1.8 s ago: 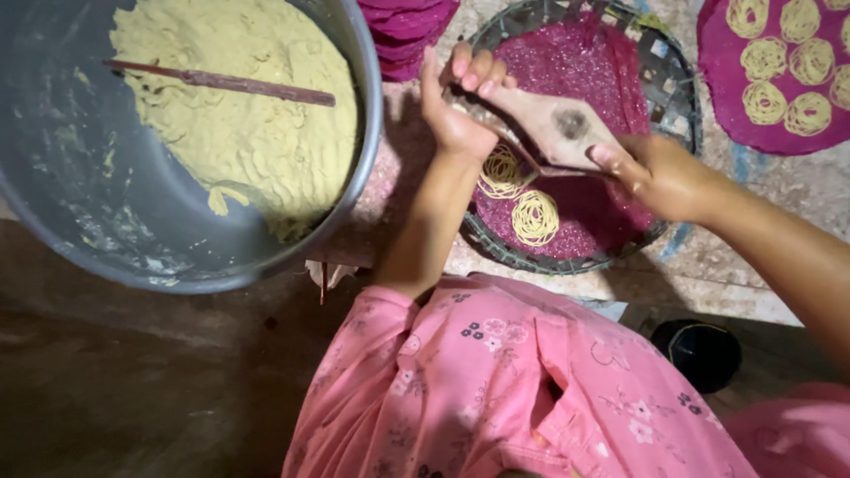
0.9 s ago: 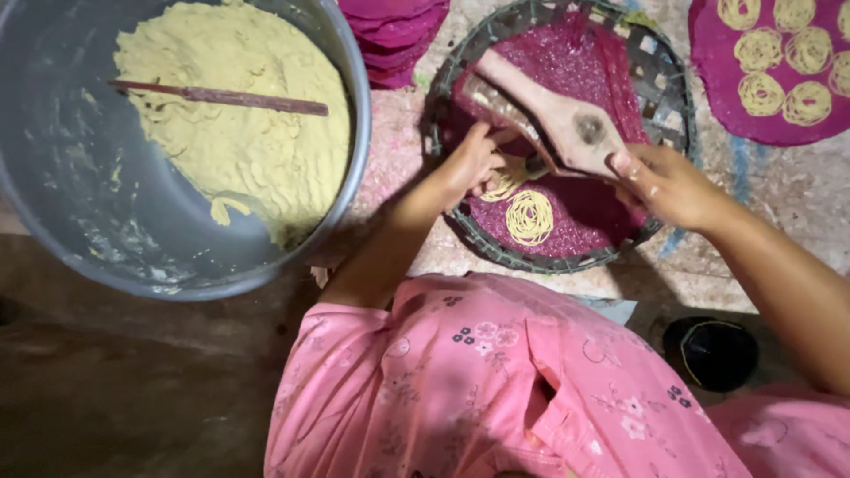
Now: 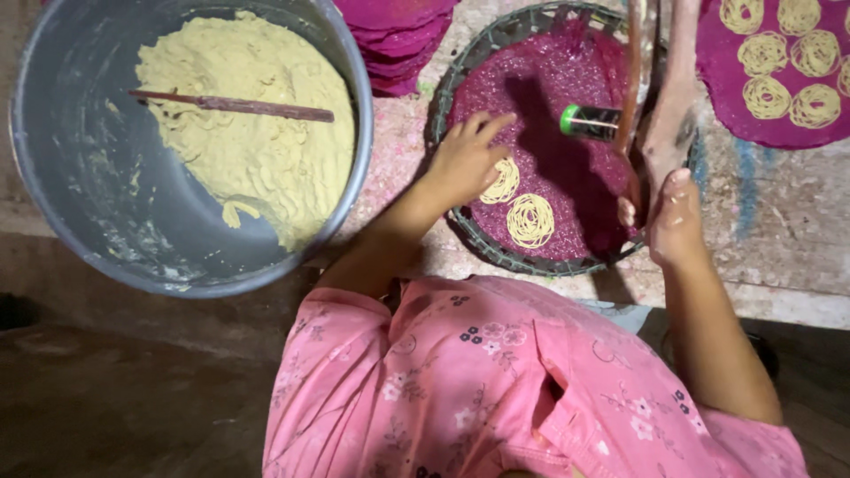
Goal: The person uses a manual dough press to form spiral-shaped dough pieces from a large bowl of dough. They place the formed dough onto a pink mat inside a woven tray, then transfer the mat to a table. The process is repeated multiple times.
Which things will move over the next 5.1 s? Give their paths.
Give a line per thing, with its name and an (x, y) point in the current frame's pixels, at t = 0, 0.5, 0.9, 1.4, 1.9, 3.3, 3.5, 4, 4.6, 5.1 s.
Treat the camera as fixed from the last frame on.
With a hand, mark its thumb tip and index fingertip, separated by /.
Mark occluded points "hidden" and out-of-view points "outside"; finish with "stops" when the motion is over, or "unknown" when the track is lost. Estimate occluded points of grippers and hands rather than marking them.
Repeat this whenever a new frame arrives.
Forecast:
wooden dough press: (647, 119) (667, 109) (508, 130) (155, 293) (106, 327) outside outside (137, 439) (44, 268) outside
dark wooden stick: (235, 105) (235, 105) (235, 105) (235, 105) (235, 105) (235, 105) (235, 105) (235, 105) (235, 105) (296, 32)
left hand: (490, 171)/(511, 153) (513, 145)/(536, 73) (368, 165)/(374, 73) outside outside outside outside (121, 394)/(138, 348) (60, 346)/(98, 310) (10, 284)/outside
right hand: (692, 172)/(630, 173) (726, 158)/(628, 204) (549, 179)/(526, 249) (281, 335)/(275, 350) (217, 322)/(231, 378) (49, 330)/(71, 278) outside (148, 464)/(197, 384) (8, 125)/outside (170, 124)/(148, 101)

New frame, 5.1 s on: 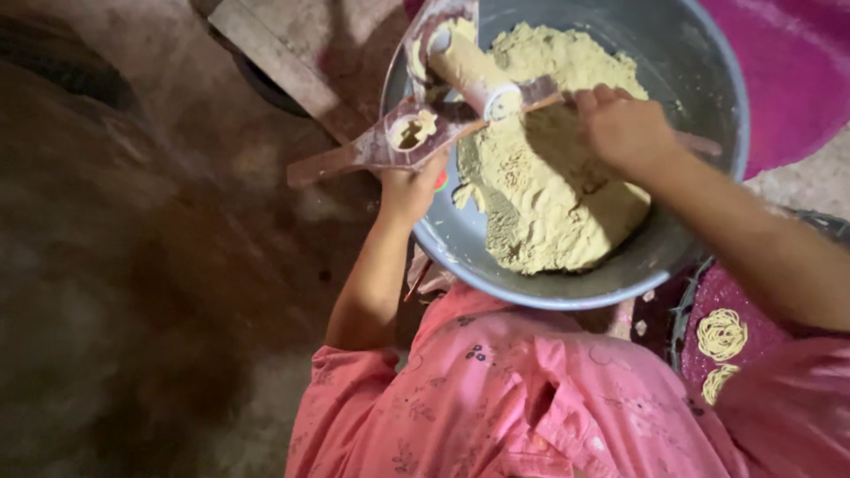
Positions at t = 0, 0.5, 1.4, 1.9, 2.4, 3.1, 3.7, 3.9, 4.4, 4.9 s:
wooden dough press: (425, 113) (436, 113) (514, 172) (501, 153) (449, 110) (447, 119) (466, 159) (489, 165) (484, 151) (445, 114)
dark wooden stick: (631, 122) (624, 227) (698, 146) (645, 181) (543, 181) (615, 181) (605, 159) (690, 164) (668, 168) (521, 140)
left hand: (441, 149)/(438, 137) (454, 142)/(451, 133) (526, 198)/(516, 148) (499, 187)/(499, 135) (472, 127)/(442, 79) (456, 149)/(425, 73) (485, 184)/(467, 127) (502, 195)/(499, 145) (483, 181)/(481, 117) (460, 136)/(431, 88)
right hand: (593, 127)/(590, 105) (592, 237)/(592, 235) (624, 174)/(580, 169) (574, 194)/(563, 168) (539, 189)/(524, 139) (579, 189)/(565, 176) (618, 175)/(612, 149) (580, 192)/(559, 173) (581, 179)/(561, 152) (548, 186)/(525, 132)

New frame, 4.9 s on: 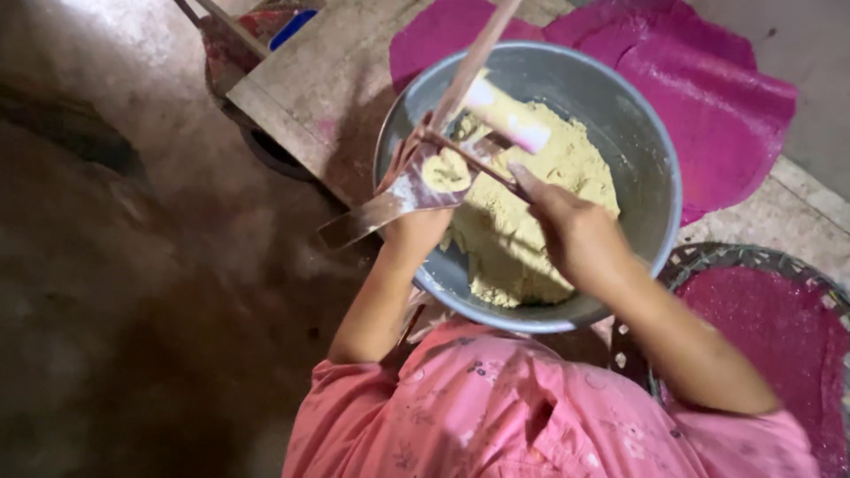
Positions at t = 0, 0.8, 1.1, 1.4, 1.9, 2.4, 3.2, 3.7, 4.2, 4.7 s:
wooden dough press: (445, 157) (372, 100) (579, 187) (678, 296) (804, 394) outside (802, 408) (785, 376) (783, 355) (792, 346)
dark wooden stick: (511, 183) (538, 224) (495, 209) stops
round woven tray with pink mat: (744, 361) (744, 361) (744, 361) (744, 361) (744, 361) (748, 372) (799, 358) stops
left hand: (458, 177)/(433, 135) (403, 138)/(401, 142) (521, 256)/(536, 242) (615, 321)/(631, 280) (737, 391)/(756, 383) (688, 293)/(682, 280) (742, 261)/(814, 284) (739, 254)/(755, 266) (732, 237)/(743, 246) (735, 229)/(761, 241)
right hand: (539, 222)/(518, 174) (526, 231)/(504, 201) (659, 169)/(644, 98) (761, 317)/outside outside outside outside/(758, 466) (819, 445)/outside (815, 416)/(784, 457) (822, 401)/(783, 424)

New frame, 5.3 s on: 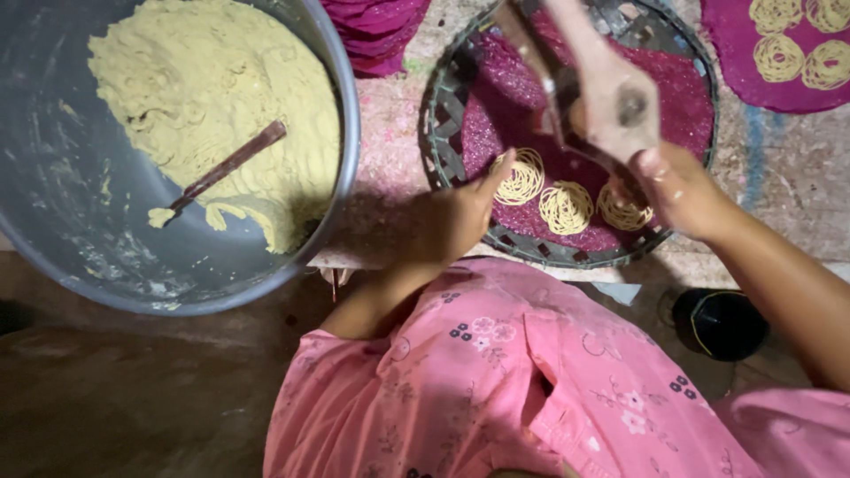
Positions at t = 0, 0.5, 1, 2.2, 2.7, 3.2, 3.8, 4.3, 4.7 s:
wooden dough press: (604, 104) (573, 129) (543, 96) (571, 83) (617, 46) (610, 100) (605, 94) (609, 90) (639, 93)
round woven tray with pink mat: (568, 127) (552, 134) stops
left hand: (479, 203)/(496, 167) (425, 21)/(501, 11) (424, 28)/(442, 37) (449, 17)/(506, 22) (505, 79)/(505, 58) outside/(534, 2) outside/(521, 18) outside/(528, 15) (534, 3)/(572, 16)
right hand: (653, 156)/(612, 176) (636, 147)/(605, 191) (583, 117)/(598, 150) (616, 106)/(617, 145) (650, 84)/(635, 124) (654, 116)/(641, 171) (643, 114)/(642, 152) (650, 109)/(648, 149) (682, 114)/(677, 152)

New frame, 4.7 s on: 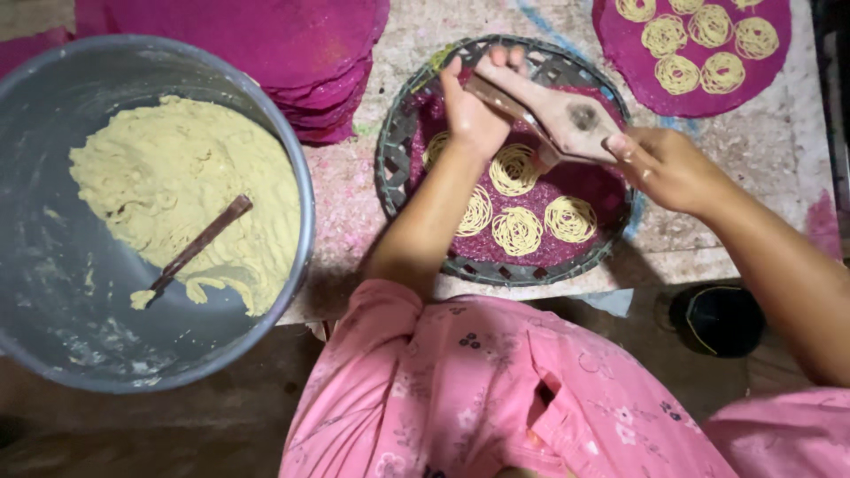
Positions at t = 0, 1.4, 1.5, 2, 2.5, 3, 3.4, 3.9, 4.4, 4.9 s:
wooden dough press: (568, 125) (426, 373) (365, 423) (145, 442) outside outside outside outside (37, 424) outside
dark wooden stick: (201, 244) (201, 244) (201, 244) (201, 244) (217, 256) (253, 216) (292, 235) (305, 256) (210, 167) (159, 265)
left hand: (458, 64)/(492, 71) (426, 387)/(446, 345) (378, 418)/(397, 371) (201, 402)/(197, 384) (22, 433)/(8, 430) (0, 432)/outside outside outside (77, 416)/outside outside
right hand: (610, 138)/(619, 169) (530, 390)/(485, 267) (441, 414)/(437, 355) (257, 344)/(247, 326) (176, 318)/(144, 306) (174, 328)/(158, 310) (236, 317)/(224, 299) (252, 358)/(216, 363) (107, 348)/(55, 356) (93, 390)/(8, 384)

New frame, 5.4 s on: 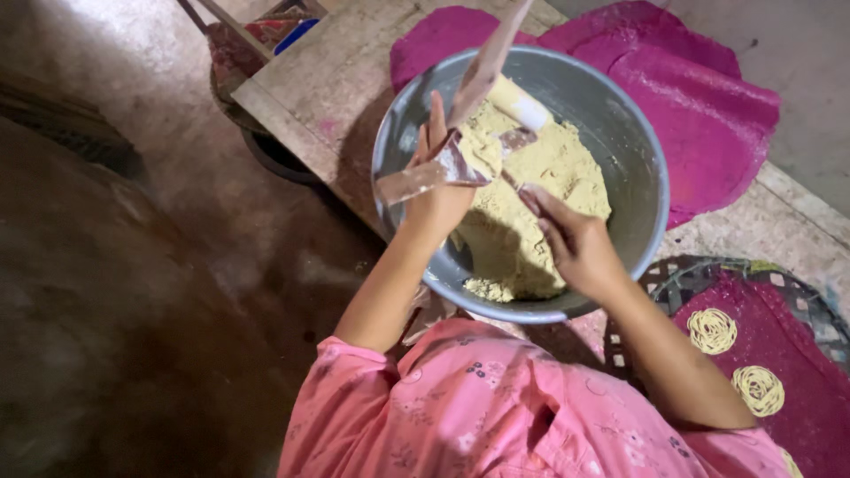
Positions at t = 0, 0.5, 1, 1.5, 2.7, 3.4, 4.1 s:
wooden dough press: (465, 149) (489, 190) (489, 195) (492, 183) (674, 310) outside outside
dark wooden stick: (545, 219) (620, 198) (629, 210) (629, 206) (500, 223) stops
round woven tray with pink mat: (741, 372) (741, 372) (741, 372) (741, 372) (741, 372) (747, 375) (721, 371)
left hand: (486, 170)/(443, 109) (508, 219)/(509, 169) (511, 230)/(506, 172) (493, 218)/(496, 148) (659, 338)/(678, 304) (672, 345)/(668, 275) (620, 288)/(630, 269)
right hand: (542, 221)/(537, 183) (548, 208)/(541, 201) (547, 222)/(543, 211) (547, 202)/(542, 192) (733, 355)/(745, 329) (825, 470)/(826, 417) outside

